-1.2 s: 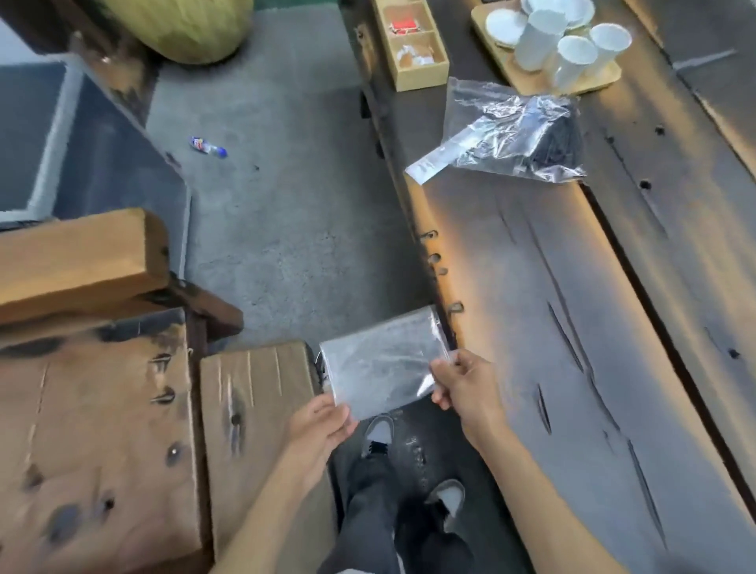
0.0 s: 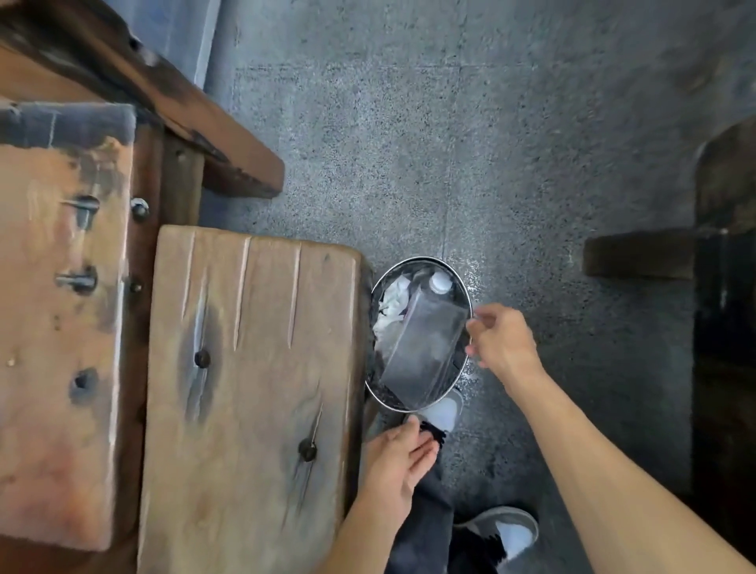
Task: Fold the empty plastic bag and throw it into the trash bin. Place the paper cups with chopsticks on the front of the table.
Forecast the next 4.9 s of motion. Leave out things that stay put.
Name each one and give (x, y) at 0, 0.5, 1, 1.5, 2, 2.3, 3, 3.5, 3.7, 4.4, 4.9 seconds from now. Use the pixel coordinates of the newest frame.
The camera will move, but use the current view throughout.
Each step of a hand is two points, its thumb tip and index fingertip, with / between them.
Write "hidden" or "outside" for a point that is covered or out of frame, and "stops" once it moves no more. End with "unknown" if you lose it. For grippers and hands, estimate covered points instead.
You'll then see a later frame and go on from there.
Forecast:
left hand: (422, 425)/(423, 433) (543, 371)/(494, 290) unknown
right hand: (472, 321)/(469, 314) (731, 339)/(724, 284) unknown

